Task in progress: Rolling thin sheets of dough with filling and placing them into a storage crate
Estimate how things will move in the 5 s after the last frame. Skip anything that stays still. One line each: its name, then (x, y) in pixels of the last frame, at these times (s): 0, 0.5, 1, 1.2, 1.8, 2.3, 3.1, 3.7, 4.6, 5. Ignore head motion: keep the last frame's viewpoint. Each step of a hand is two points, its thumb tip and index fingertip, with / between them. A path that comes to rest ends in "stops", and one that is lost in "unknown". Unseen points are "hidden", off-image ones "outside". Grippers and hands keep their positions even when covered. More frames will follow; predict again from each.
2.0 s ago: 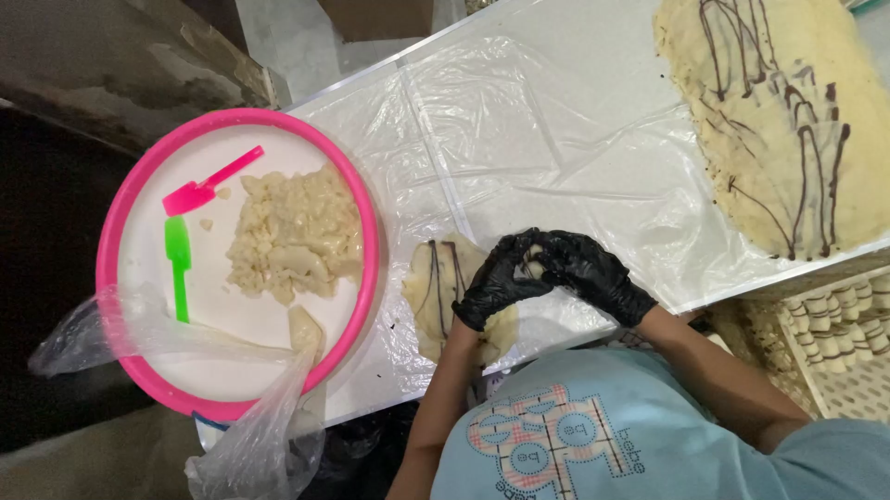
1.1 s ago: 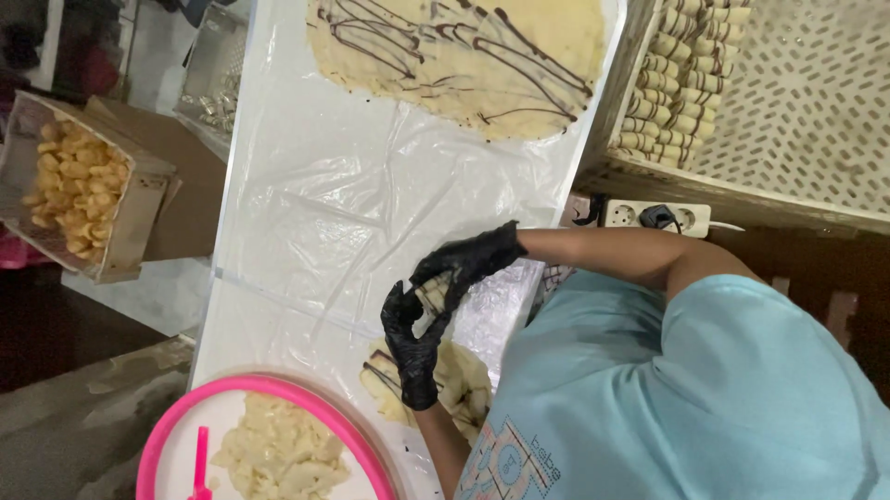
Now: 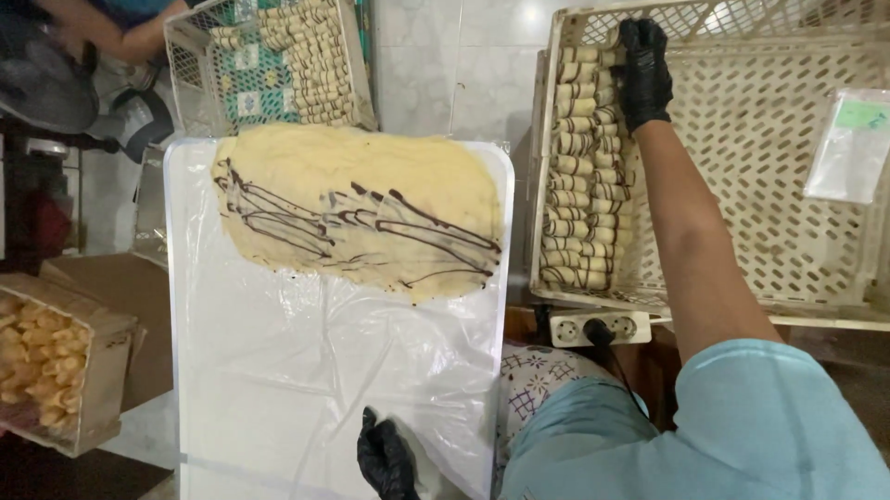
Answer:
striped dough roll bunch: (615, 56) (599, 69) hidden hidden hidden hidden hidden hidden hidden hidden
left hand: (385, 424)/(368, 414) (385, 421)/(371, 410) outside outside outside outside outside outside outside outside
right hand: (628, 30)/(635, 21) (588, 61)/(599, 44) (517, 164)/(490, 145) (359, 348)/(343, 335) outside outside outside outside outside outside

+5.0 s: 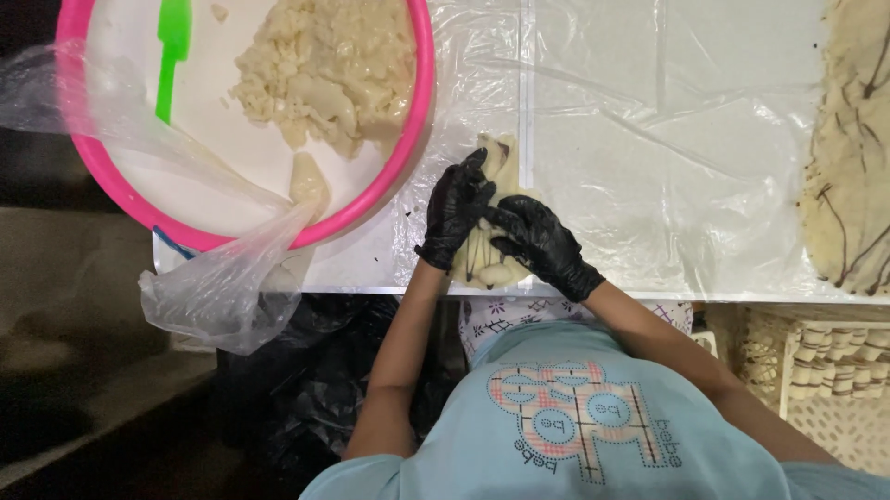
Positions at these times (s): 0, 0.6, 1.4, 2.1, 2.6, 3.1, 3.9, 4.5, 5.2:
chocolate-striped dough wrapper: (498, 174) (494, 169) (492, 143) (483, 105) (505, 111) stops
chocolate-striped dough wrapper: (485, 257) (485, 257) (485, 257) (491, 220) (508, 215) (503, 223) (515, 233) (522, 233) (519, 239)
left hand: (495, 186)/(485, 162) (501, 194)/(482, 151) (487, 141)/(471, 114) (499, 290)/(489, 227) (501, 251)/(491, 199) (467, 241)/(461, 221) (451, 260)/(453, 237) (504, 247)/(511, 220) (512, 239)/(518, 221)
right hand: (499, 238)/(499, 212) (512, 193)/(514, 167) (498, 142)/(509, 103) (479, 98)/(476, 100) (502, 287)/(508, 286) (485, 284)/(483, 249) (536, 259)/(540, 226) (541, 251)/(544, 234) (539, 253)/(537, 233)

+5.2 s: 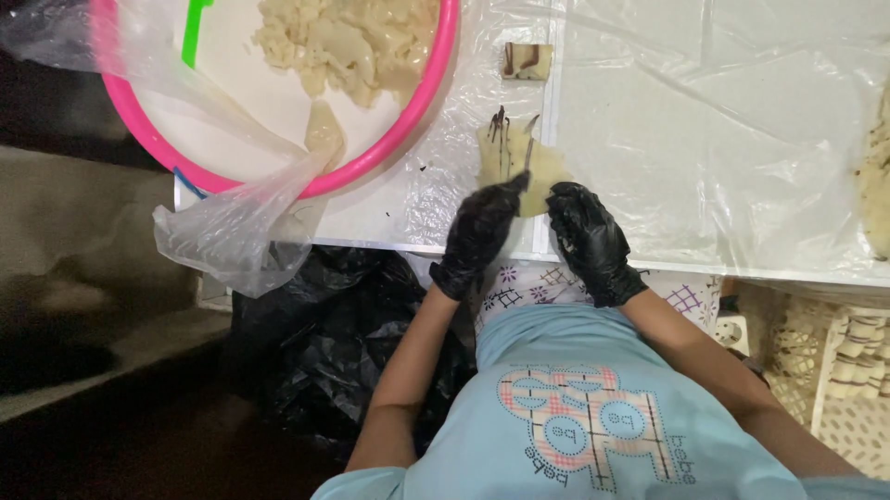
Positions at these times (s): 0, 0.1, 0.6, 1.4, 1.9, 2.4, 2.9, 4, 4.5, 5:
chocolate-striped dough wrapper: (526, 61) (526, 61) (526, 61) (526, 61) (526, 61) (526, 61) (526, 61) (513, 64) (635, 67) (792, 205)
chocolate-striped dough wrapper: (517, 164) (517, 166) (521, 170) (509, 157) (503, 169) (499, 158) (494, 135) (483, 173) (578, 170) (729, 238)
left hand: (523, 198)/(531, 178) (486, 186)/(481, 163) (506, 187)/(496, 172) (506, 162)/(489, 138) (497, 199)/(500, 174) (497, 196)/(484, 162) (501, 152)/(473, 113) (499, 182)/(489, 149) (597, 189)/(592, 142) (742, 263)/(772, 226)
right hand: (553, 219)/(552, 197) (549, 219)/(549, 197) (550, 221)/(552, 195) (495, 228)/(498, 197) (503, 236)/(501, 203) (506, 178)/(515, 147) (503, 149)/(504, 119) (484, 85)/(500, 30) (629, 74)/(655, 32) (778, 215)/(836, 168)

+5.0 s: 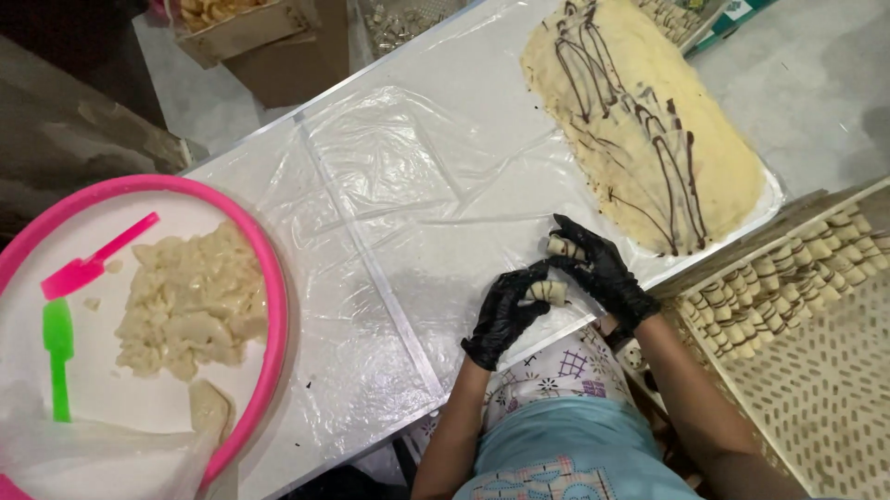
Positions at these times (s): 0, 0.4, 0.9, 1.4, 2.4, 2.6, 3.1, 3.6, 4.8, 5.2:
chocolate-striped dough wrapper: (566, 247) (547, 258) (541, 276) (548, 281) (543, 279) (546, 277) (549, 280) (541, 281) (684, 263) (790, 357)
chocolate-striped dough wrapper: (547, 292) (546, 287) (537, 294) (546, 299) (548, 292) (548, 291) (550, 298) (547, 299) (706, 287) (808, 381)
left hand: (561, 307)/(558, 272) (547, 298)/(531, 269) (550, 303)/(522, 268) (532, 280)/(531, 258) (579, 319)/(564, 271) (557, 321)/(546, 264) (555, 305)/(533, 260) (550, 309)/(517, 266) (570, 303)/(558, 258) (542, 293)/(536, 260)
right hand: (556, 263)/(562, 217) (554, 267)/(536, 237) (544, 284)/(535, 260) (549, 290)/(544, 265) (554, 307)/(549, 263) (561, 292)/(544, 255) (558, 285)/(548, 260) (552, 280)/(536, 261) (710, 264)/(691, 220) (779, 365)/(775, 342)

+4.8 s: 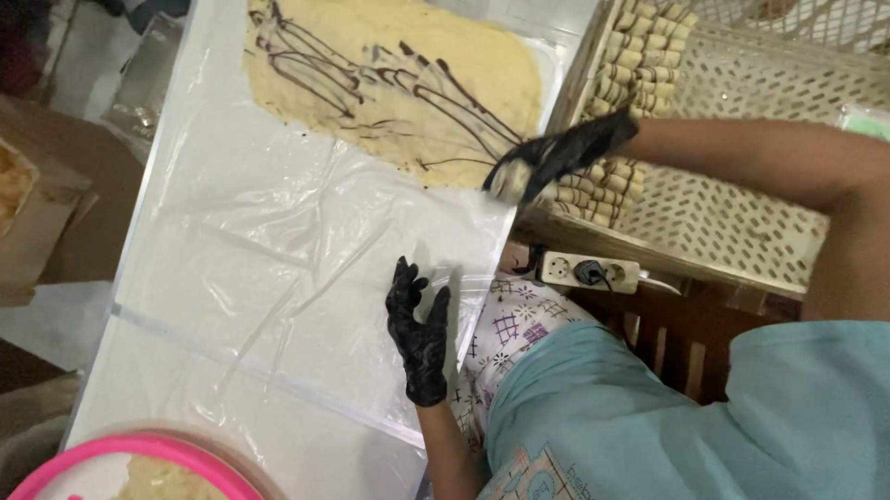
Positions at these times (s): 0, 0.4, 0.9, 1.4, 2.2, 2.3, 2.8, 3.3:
chocolate-striped dough wrapper: (512, 178) (660, 167) (626, 220) (629, 211) (640, 197) hidden hidden hidden
chocolate-striped dough wrapper: (537, 192) (683, 182) hidden hidden hidden hidden hidden hidden
left hand: (448, 289)/(407, 263) (426, 292)/(399, 271) (431, 291)/(405, 276) (431, 290)/(411, 279) (432, 286)/(410, 274) (427, 289)/(407, 272) (428, 284)/(407, 268) (356, 350)/(346, 329)
right hand: (523, 172)/(484, 142) (653, 188)/(642, 166) (610, 238)/(612, 205) (621, 224)/(624, 201) (633, 207)/(636, 174) (643, 192)/(646, 164) (644, 155)/(661, 89) (630, 144)/(632, 87)

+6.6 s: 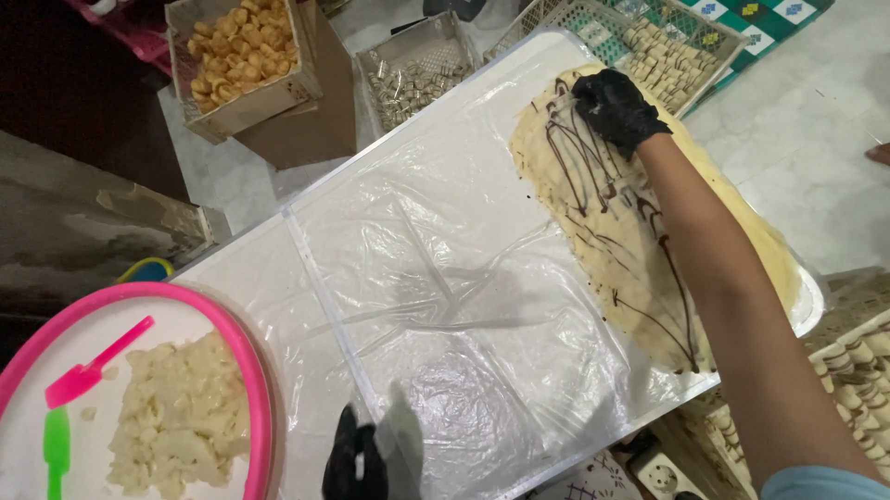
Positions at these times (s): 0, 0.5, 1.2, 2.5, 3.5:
thin chocolate-striped dough sheet: (577, 153) (577, 153) (573, 165) (583, 200) (449, 451)
left hand: (378, 411)/(369, 391) (543, 173)/(544, 150) (564, 122)/(545, 103) (560, 201)/(576, 188) (392, 488)/(400, 465)
right hand: (576, 98)/(570, 86) (604, 99)/(600, 89) (565, 120)/(566, 99) (614, 198)/(596, 193) (480, 454)/(458, 433)

